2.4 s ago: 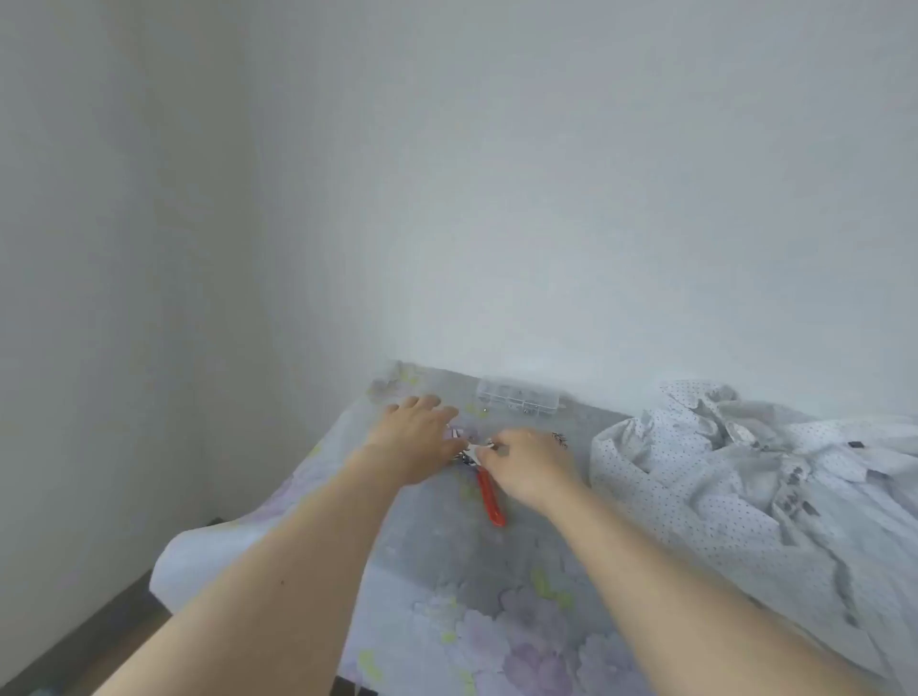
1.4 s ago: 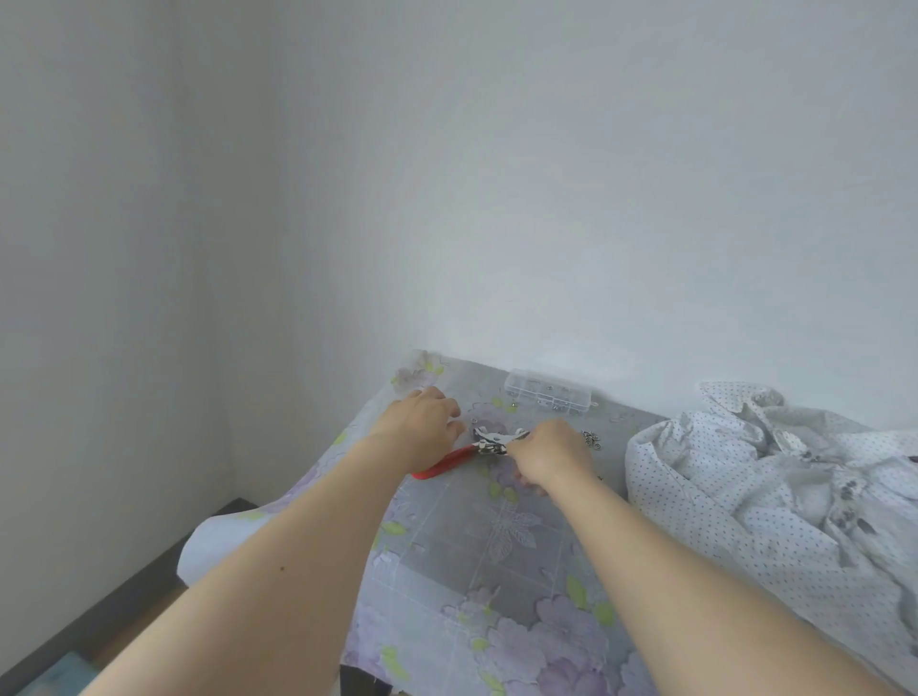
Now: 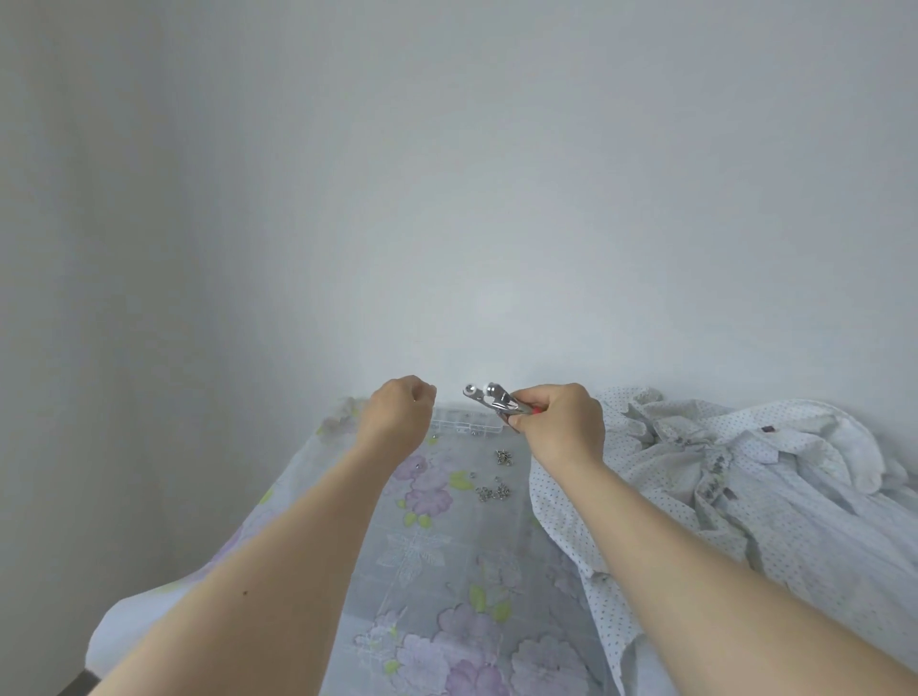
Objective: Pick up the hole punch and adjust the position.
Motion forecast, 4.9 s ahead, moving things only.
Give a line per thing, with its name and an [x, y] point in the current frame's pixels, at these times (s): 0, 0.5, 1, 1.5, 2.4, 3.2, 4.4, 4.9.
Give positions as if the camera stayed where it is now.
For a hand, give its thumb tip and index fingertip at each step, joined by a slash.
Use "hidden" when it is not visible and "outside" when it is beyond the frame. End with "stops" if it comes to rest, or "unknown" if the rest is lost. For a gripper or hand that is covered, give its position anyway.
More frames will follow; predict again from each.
red-handled metal hole punch pliers: [505, 403] [528, 410] [551, 412] [555, 415] [560, 418] [558, 418] [547, 392] [550, 391]
left hand: [423, 383]/[427, 395] [459, 409]/[462, 413] [496, 447]/[497, 435] [491, 443]/[502, 446] [506, 416]/[501, 410] [525, 409]/[527, 407] [518, 404]/[512, 408] [526, 403]/[529, 408]
right hand: [515, 416]/[503, 398] [542, 419]/[525, 403] [564, 422]/[546, 411] [568, 423]/[551, 408] [577, 429]/[555, 420] [572, 428]/[552, 413] [551, 422]/[582, 359] [548, 410]/[551, 374]

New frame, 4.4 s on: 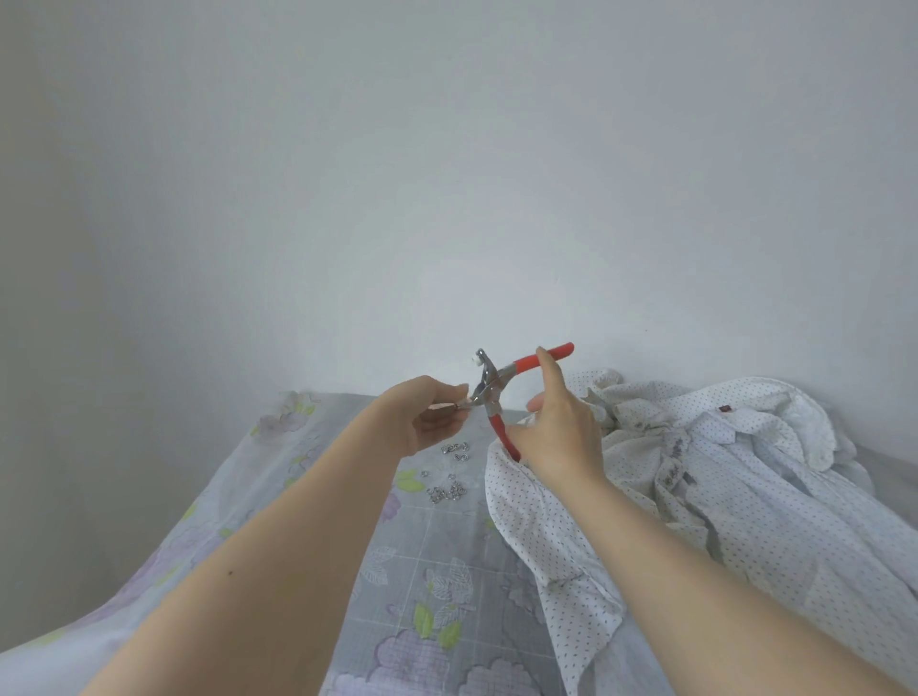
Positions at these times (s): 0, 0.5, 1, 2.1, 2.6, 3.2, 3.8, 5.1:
red-handled metal hole punch pliers: [501, 382] [504, 381] [506, 396] [515, 410] [513, 411] [509, 416] stops
left hand: [470, 396]/[464, 401] [478, 395]/[481, 401] [445, 404]/[448, 420] [454, 468]/[456, 466] [463, 403]/[466, 407] [452, 461]/[454, 464] [465, 479]/[459, 475] [457, 483]/[452, 479]
right hand: [506, 415]/[538, 345] [502, 402]/[505, 362] [521, 410]/[510, 380] [532, 426]/[509, 410] [530, 423]/[516, 395] stops

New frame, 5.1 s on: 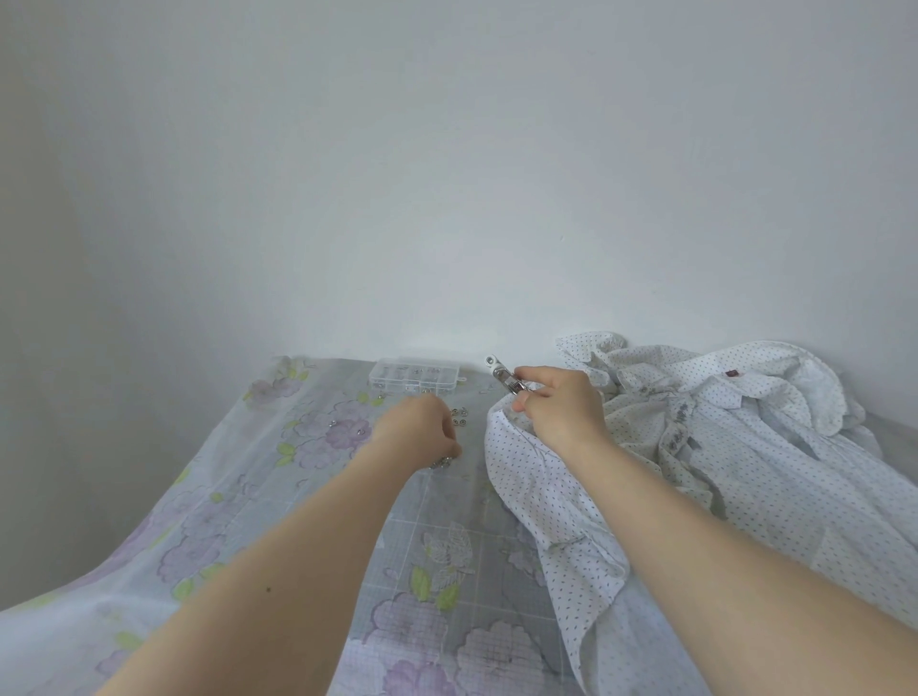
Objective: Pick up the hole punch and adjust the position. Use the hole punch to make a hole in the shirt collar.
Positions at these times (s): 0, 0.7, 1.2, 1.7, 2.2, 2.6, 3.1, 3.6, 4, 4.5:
red-handled metal hole punch pliers: [509, 380] [509, 383] [500, 381] [491, 385] [490, 386] [488, 373] [500, 393] [507, 383] [516, 390] [573, 420]
left hand: [455, 448]/[450, 444] [461, 425]/[460, 417] [475, 364]/[469, 359] [464, 362]/[463, 356] [468, 367]/[465, 362] [465, 357]/[468, 355] [460, 354]/[464, 346] [468, 344]/[472, 334] [476, 351]/[482, 347] [525, 362]/[532, 368]
right hand: [528, 393]/[515, 364] [528, 395]/[515, 367] [522, 393]/[507, 367] [510, 391]/[493, 366] [510, 391]/[490, 366] [489, 385]/[484, 361] [481, 433]/[492, 383] [509, 429]/[491, 366] [517, 437]/[503, 425] [578, 454]/[563, 448]

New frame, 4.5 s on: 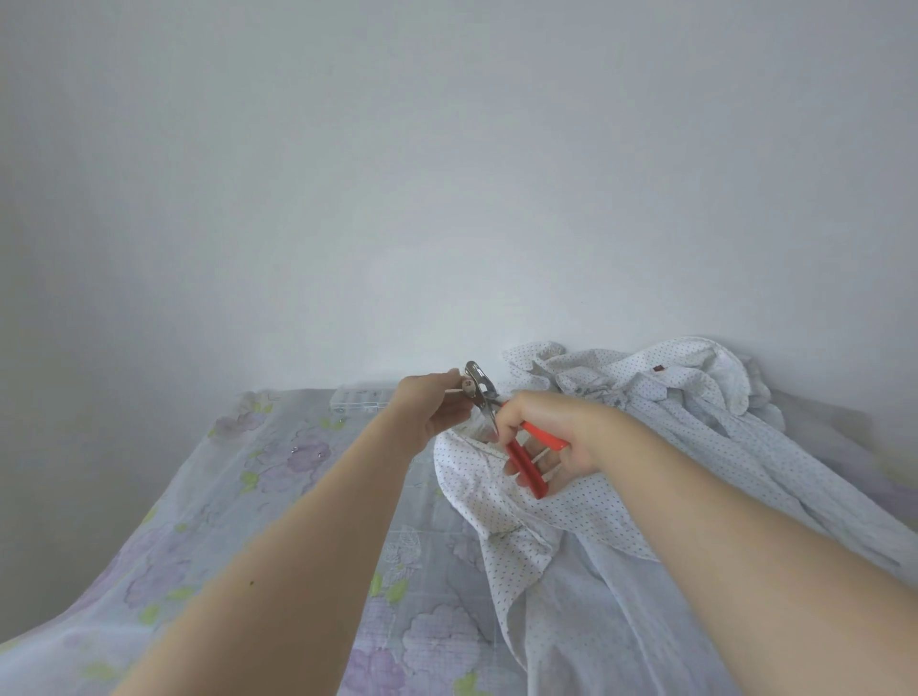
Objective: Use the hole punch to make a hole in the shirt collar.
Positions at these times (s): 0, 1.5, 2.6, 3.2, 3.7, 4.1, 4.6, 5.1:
red-handled metal hole punch pliers: [501, 420] [636, 440] [664, 440] [679, 486] [666, 479] [664, 477] [659, 474] [635, 469]
white polka-dot shirt: [631, 495] [631, 540] [634, 537] [637, 536] [636, 539] stops
left hand: [461, 374]/[468, 379] [569, 472]/[540, 471] [593, 441]/[589, 440] [604, 423]/[590, 420] [610, 424]/[587, 414] [602, 427]/[586, 420] [599, 423]/[581, 413] [587, 411]/[581, 415]
right hand: [504, 449]/[496, 447] [628, 464]/[627, 465] [663, 467]/[655, 459] [686, 508]/[657, 510] [672, 498]/[644, 509] [660, 497]/[640, 508] [665, 501]/[648, 506] [623, 490]/[613, 478]

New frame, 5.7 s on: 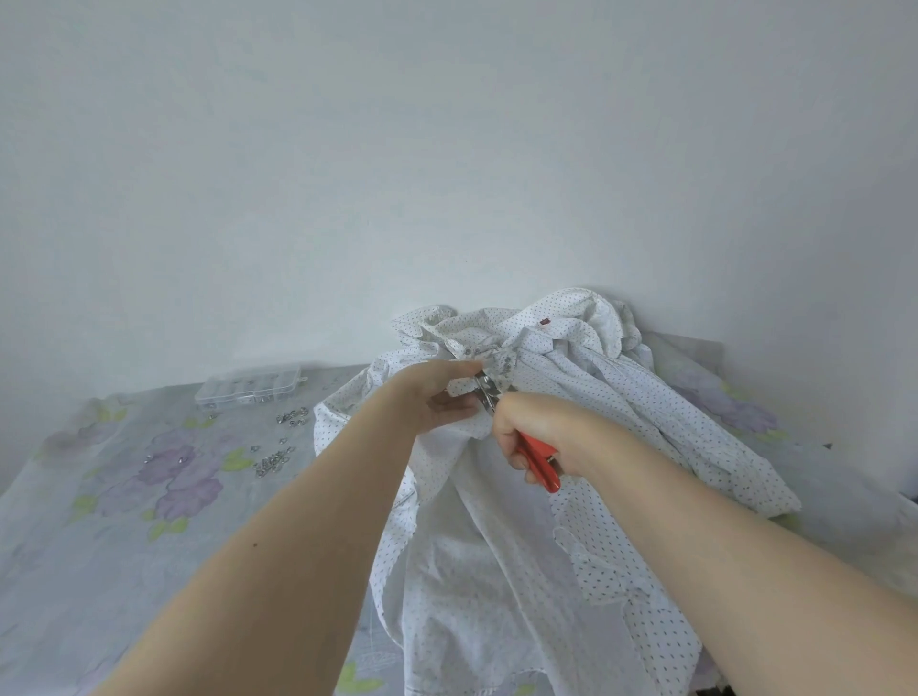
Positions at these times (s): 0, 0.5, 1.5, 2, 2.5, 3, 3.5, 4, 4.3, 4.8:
red-handled metal hole punch pliers: [516, 428] [514, 412] [524, 424] [517, 434] [516, 433] [543, 432] [547, 435] [575, 392] [562, 393] [548, 389]
left hand: [488, 368]/[479, 379] [470, 350]/[460, 367] [476, 375]/[462, 381] [477, 377]/[454, 372] [479, 376]/[467, 383] [511, 392]/[493, 387] [481, 391]/[467, 388] [514, 393]/[478, 406] [470, 363]/[440, 440] [463, 424]/[485, 420]
right hand: [514, 447]/[507, 437] [516, 438]/[506, 438] [522, 450]/[516, 449] [509, 447]/[492, 460] [513, 445]/[497, 460] [534, 439]/[525, 457] [541, 441]/[529, 459] [555, 403]/[561, 401] [542, 399]/[550, 399] [530, 401]/[538, 397]

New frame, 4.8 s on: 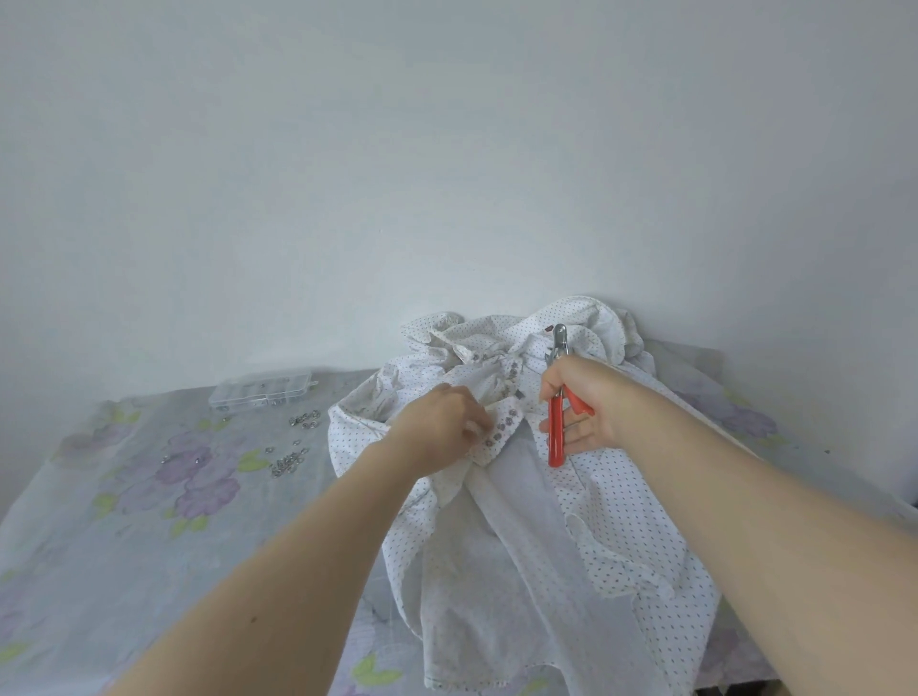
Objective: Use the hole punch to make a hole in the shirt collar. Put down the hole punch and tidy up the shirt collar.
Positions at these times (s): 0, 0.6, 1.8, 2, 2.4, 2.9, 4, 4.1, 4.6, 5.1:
red-handled metal hole punch pliers: [558, 392] [538, 378] [111, 461] [92, 480] [107, 502] [166, 499] stops
white polka-dot shirt: [531, 492] [531, 491] [494, 422] [494, 422] [494, 422] [494, 422] [536, 489] stops
left hand: [474, 427]/[494, 423] [485, 418]/[484, 414] [104, 430]/[117, 429] [102, 438]/[117, 437] [110, 443]/[126, 440] [197, 418]/[209, 415] [491, 464]/[495, 473] [499, 481]/[492, 493] [501, 484]/[521, 478] [519, 503]/[533, 421]
right hand: [540, 403]/[546, 401] [528, 397]/[525, 385] [159, 475]/[149, 485] [155, 489]/[136, 494] [177, 493]/[179, 494] [281, 418]/[281, 417] [499, 428]/[504, 411] [499, 439]/[508, 418] [509, 405]/[490, 382] [516, 406]/[498, 382]

